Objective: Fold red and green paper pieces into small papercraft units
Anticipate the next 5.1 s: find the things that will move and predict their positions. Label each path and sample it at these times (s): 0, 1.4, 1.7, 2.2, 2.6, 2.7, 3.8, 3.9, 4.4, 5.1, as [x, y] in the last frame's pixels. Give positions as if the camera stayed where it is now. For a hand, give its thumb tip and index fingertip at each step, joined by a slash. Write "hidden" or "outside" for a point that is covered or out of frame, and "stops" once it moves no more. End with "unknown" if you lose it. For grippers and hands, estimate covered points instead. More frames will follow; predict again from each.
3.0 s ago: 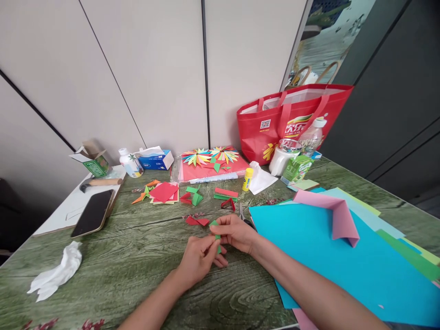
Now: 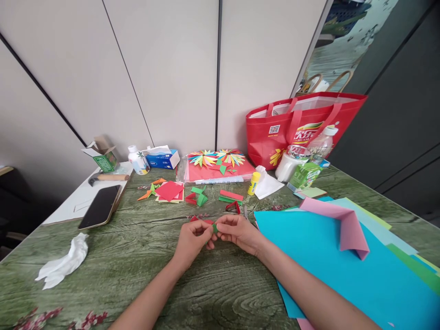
green folded paper piece: [214, 228] [211, 238] [211, 239] [212, 240] [210, 242] [211, 239] [209, 240] [210, 240] [211, 238] [214, 231]

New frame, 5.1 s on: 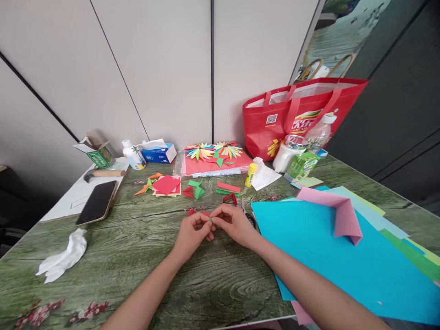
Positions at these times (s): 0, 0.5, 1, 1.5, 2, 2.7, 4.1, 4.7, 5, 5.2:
left hand: [215, 222]/[212, 226] [215, 222]/[212, 228] [212, 220]/[206, 208] [209, 217]/[204, 205] [211, 218]/[210, 219] [210, 218]/[208, 225] [211, 218]/[208, 226] [210, 215]/[207, 223] [208, 213]/[204, 223] [207, 212]/[203, 223]

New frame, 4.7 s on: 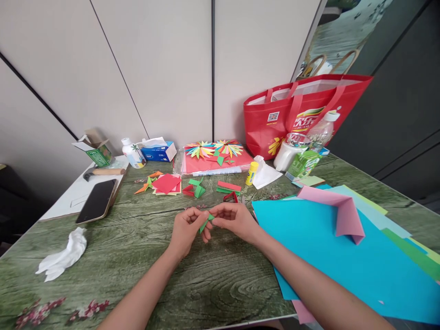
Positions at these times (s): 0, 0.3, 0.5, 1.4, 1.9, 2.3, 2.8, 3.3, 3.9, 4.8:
right hand: [212, 222]/[210, 215] [212, 220]/[208, 216] [212, 220]/[209, 217] [214, 218]/[213, 214] [214, 220]/[211, 218] [213, 218]/[216, 222] [214, 214]/[214, 215] [212, 219]/[213, 218] [214, 219]/[211, 218] [213, 220]/[215, 220]

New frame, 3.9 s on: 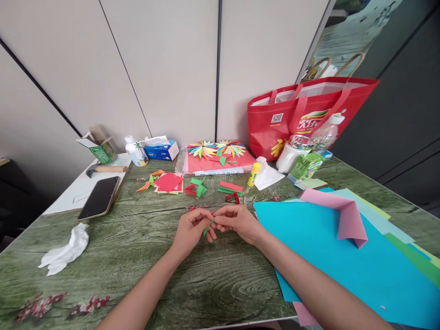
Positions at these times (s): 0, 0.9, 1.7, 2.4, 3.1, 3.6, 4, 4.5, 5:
green folded paper piece: [208, 227] [210, 226] [209, 227] [210, 225] [212, 208] [203, 206] [197, 202] [194, 201] [197, 203]
black-handled scissors: [250, 208] [250, 208] [250, 208] [250, 208] [250, 208] [239, 216] [232, 216] [218, 219] [223, 227]
small dark red folded paper unit: [232, 197] [232, 197] [232, 197] [232, 197] [232, 197] [232, 197] [211, 198] [207, 195] [207, 195]
left hand: [214, 218]/[212, 221] [217, 216]/[214, 222] [215, 216]/[213, 221] [214, 214]/[213, 222] [209, 212]/[209, 214] [205, 208]/[205, 217] [200, 205]/[200, 213] [196, 204]/[197, 209] [201, 206]/[198, 212]
right hand: [216, 219]/[213, 217] [215, 219]/[217, 219] [214, 217]/[217, 225] [216, 213]/[219, 223] [223, 216]/[218, 217] [240, 214]/[242, 209] [241, 221]/[234, 207] [222, 228]/[210, 215] [216, 240]/[214, 234]

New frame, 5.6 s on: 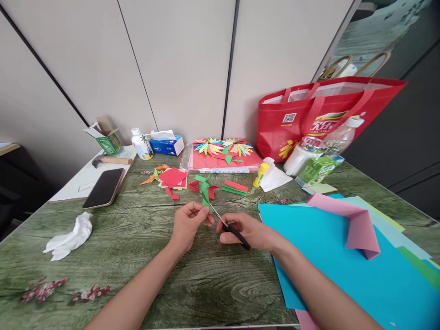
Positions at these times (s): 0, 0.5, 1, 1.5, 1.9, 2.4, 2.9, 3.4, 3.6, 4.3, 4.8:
black-handled scissors: [228, 227] [229, 228] [229, 229] [230, 228] [229, 228] [229, 229] [230, 230] [229, 230] [230, 230] [229, 229] [241, 210]
right hand: [220, 241]/[221, 235] [220, 245]/[221, 237] [219, 247]/[225, 239] [219, 247]/[228, 239] [220, 244]/[225, 238] [219, 248]/[226, 241] [219, 248]/[228, 241] [219, 244]/[230, 241] [219, 245]/[230, 241] [219, 250]/[230, 241] [244, 220]/[240, 204]

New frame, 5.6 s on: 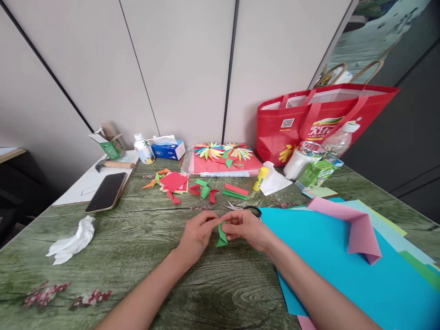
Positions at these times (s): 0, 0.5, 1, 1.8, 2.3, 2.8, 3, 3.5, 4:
green folded paper piece: [221, 236] [225, 224] stops
red folded paper piece: [174, 198] [175, 194] [196, 196] [215, 213] [221, 217] [223, 225] [223, 223] [229, 226] [230, 231]
left hand: [215, 224]/[226, 221] [190, 207]/[192, 203] [195, 211]/[199, 207] [215, 219]/[213, 211] [219, 218]/[220, 218] [224, 225]/[221, 226] [224, 224]/[220, 222] [220, 220]/[220, 221] [218, 225]/[224, 224]
right hand: [222, 228]/[221, 224] [222, 221]/[225, 214] [223, 223]/[224, 218] [223, 215]/[223, 205] [221, 219]/[222, 217] [222, 217]/[217, 214] [220, 220]/[215, 214] [221, 219]/[222, 224] [223, 221]/[225, 227]

